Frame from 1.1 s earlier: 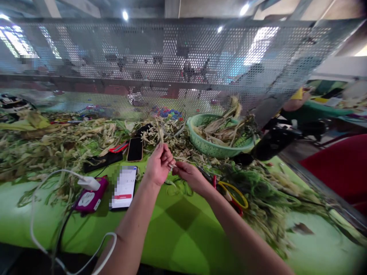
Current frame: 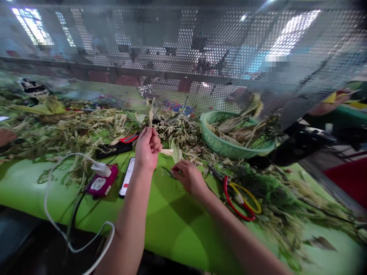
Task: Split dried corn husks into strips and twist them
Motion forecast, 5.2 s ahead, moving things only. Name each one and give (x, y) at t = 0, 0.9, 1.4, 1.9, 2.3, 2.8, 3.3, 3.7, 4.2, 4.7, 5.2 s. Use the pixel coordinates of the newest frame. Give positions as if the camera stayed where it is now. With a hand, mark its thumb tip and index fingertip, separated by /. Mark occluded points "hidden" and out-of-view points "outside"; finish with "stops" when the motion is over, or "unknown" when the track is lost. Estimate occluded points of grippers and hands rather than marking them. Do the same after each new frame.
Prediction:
bundle of dried corn husk strips: (151, 126) (192, 146) (151, 129) (185, 138) (184, 140) (193, 148) (202, 155) (220, 188) (191, 144) (191, 145) (221, 165)
thin dark green husk strip: (170, 173) (191, 156) (182, 150) (188, 158) (192, 154) (197, 152) (201, 158) (212, 175) (194, 159) (189, 164) (210, 163)
left hand: (152, 126)/(154, 134) (193, 150)/(192, 156) (157, 127)/(158, 129) (189, 143)/(189, 147) (186, 144)/(187, 150) unknown
right hand: (172, 171)/(172, 172) (194, 157)/(194, 156) (203, 165)/(201, 165) (194, 161)/(190, 149) (199, 157)/(199, 161) (204, 155)/(201, 156) (212, 156)/(212, 158) (219, 162)/(219, 163) (199, 164)/(202, 171) (198, 167)/(194, 171) (221, 151)/(217, 153)

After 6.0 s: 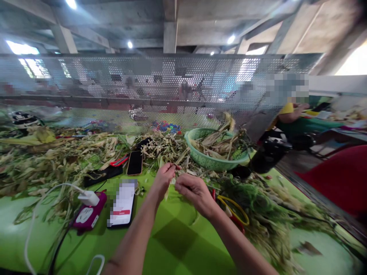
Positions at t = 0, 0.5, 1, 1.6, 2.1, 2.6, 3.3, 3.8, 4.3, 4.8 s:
bundle of dried corn husk strips: (177, 162) (181, 167) (201, 190) (158, 167) (183, 163) (187, 166) (183, 188) (185, 191) (183, 191) (178, 193)
thin dark green husk strip: (175, 175) (183, 179) (191, 183) (173, 170) (181, 174) (186, 181) (189, 182) (189, 182) (186, 177) (182, 177)
left hand: (176, 166)/(179, 168) (179, 171)/(180, 175) (187, 187)/(191, 187) (163, 160)/(164, 164) unknown
right hand: (177, 184)/(182, 194) (171, 191)/(178, 201) (203, 162)/(205, 169) (187, 180)/(186, 180) (180, 176)/(184, 172) (187, 169)/(185, 170) (190, 169)/(191, 174) (190, 169)/(191, 174) (186, 172)/(186, 176) (185, 175)/(186, 179)

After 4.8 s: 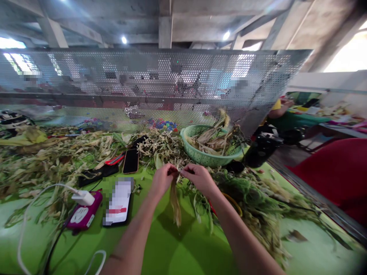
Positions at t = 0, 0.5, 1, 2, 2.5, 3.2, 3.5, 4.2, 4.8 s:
bundle of dried corn husk strips: (174, 189) (176, 188) (175, 187) (181, 190) (179, 188) (175, 190) (176, 188) (172, 189) (171, 178)
thin dark green husk strip: (178, 173) (182, 182) (179, 177) (179, 170) (177, 170) (177, 171) (180, 176) stops
left hand: (178, 173)/(178, 172) (179, 171)/(179, 170) (178, 171)/(177, 169) (174, 172)/(179, 168) (172, 170)/(178, 166) (171, 169)/(176, 165) (171, 169)/(177, 167) (174, 169)/(179, 169) (172, 165)/(172, 166)
right hand: (181, 171)/(182, 175) (185, 165)/(184, 169) (183, 173)/(180, 173) (184, 173)/(179, 170) (181, 174)/(176, 166) (178, 174)/(175, 167) (180, 170)/(175, 165) (182, 170)/(180, 169) (182, 171)/(183, 170)

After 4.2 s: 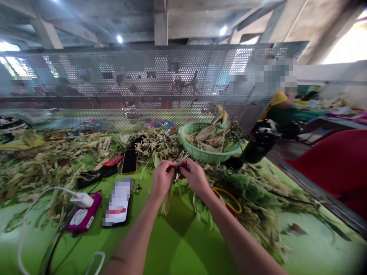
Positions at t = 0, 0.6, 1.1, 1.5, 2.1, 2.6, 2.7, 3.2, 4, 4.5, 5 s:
bundle of dried corn husk strips: (171, 187) (169, 177) (169, 176) (170, 176) (174, 182) (172, 185) (173, 185) (173, 188) (173, 187) (174, 186) (177, 187)
left hand: (172, 168)/(177, 167) (170, 164)/(170, 164) (170, 164)/(170, 164) (172, 164)/(172, 165) (174, 163)/(174, 164) (174, 168)/(173, 166) (176, 170)/(175, 168) (177, 172)/(177, 171) (176, 170)/(174, 166) stops

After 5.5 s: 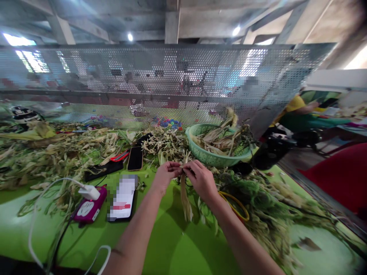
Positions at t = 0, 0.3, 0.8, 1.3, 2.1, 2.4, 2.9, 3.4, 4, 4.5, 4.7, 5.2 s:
bundle of dried corn husk strips: (184, 187) (184, 187) (190, 186) (192, 188) (186, 185) (189, 184) (186, 183) (186, 182) (184, 182) (179, 169) (183, 169) (181, 181)
thin dark green husk strip: (182, 169) (181, 169) (180, 170) (181, 171) (181, 171) (186, 172) (184, 171) (184, 171) (183, 169) (184, 170) (186, 175) (194, 186)
left hand: (185, 171)/(180, 166) (185, 170)/(180, 165) (180, 170)/(179, 163) (178, 170)/(180, 165) (178, 172)/(180, 174) (184, 172)/(184, 175) (182, 166)/(180, 172) (178, 163)/(179, 168) (183, 167)/(178, 163) (181, 170)/(180, 154) (185, 173)/(187, 156) (186, 171)/(183, 166)
right hand: (185, 169)/(182, 170) (185, 168)/(182, 170) (183, 172)/(183, 168) (183, 170)/(186, 171) (190, 166)/(192, 170) (193, 164)/(195, 166) (194, 163)/(197, 167) (194, 162)/(196, 166) (194, 162)/(194, 165) (184, 169)/(183, 163) (186, 171)/(183, 166) (189, 166)/(189, 166)

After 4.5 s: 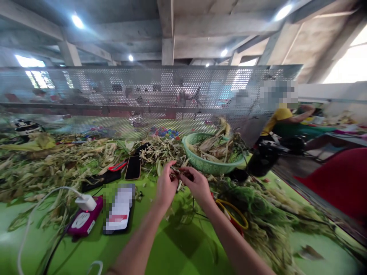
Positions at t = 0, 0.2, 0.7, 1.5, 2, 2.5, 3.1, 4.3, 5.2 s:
bundle of dried corn husk strips: (176, 176) (179, 176) (177, 188) (169, 182) (157, 176) (150, 173) (162, 180) (165, 179) (169, 178)
thin dark green husk strip: (180, 177) (183, 181) (191, 193) (187, 192) (182, 203) (180, 203) (178, 204) hidden hidden
red and yellow handled scissors: (227, 212) (227, 212) (227, 212) (227, 212) (227, 212) (227, 212) (237, 211) (193, 217) (189, 213)
left hand: (178, 177)/(176, 162) (181, 180)/(182, 163) (182, 178)/(180, 173) (175, 168)/(174, 174) (160, 162)/(159, 166) (152, 159)/(152, 163) (166, 165)/(167, 168) (167, 165)/(169, 166) (172, 167)/(169, 165)
right hand: (180, 176)/(179, 170) (182, 178)/(179, 173) (185, 172)/(185, 172) (184, 174)/(184, 175) (186, 185)/(185, 182) (226, 210)/(224, 198) (239, 214)/(232, 200) (191, 213)/(184, 197) (189, 206)/(183, 196)

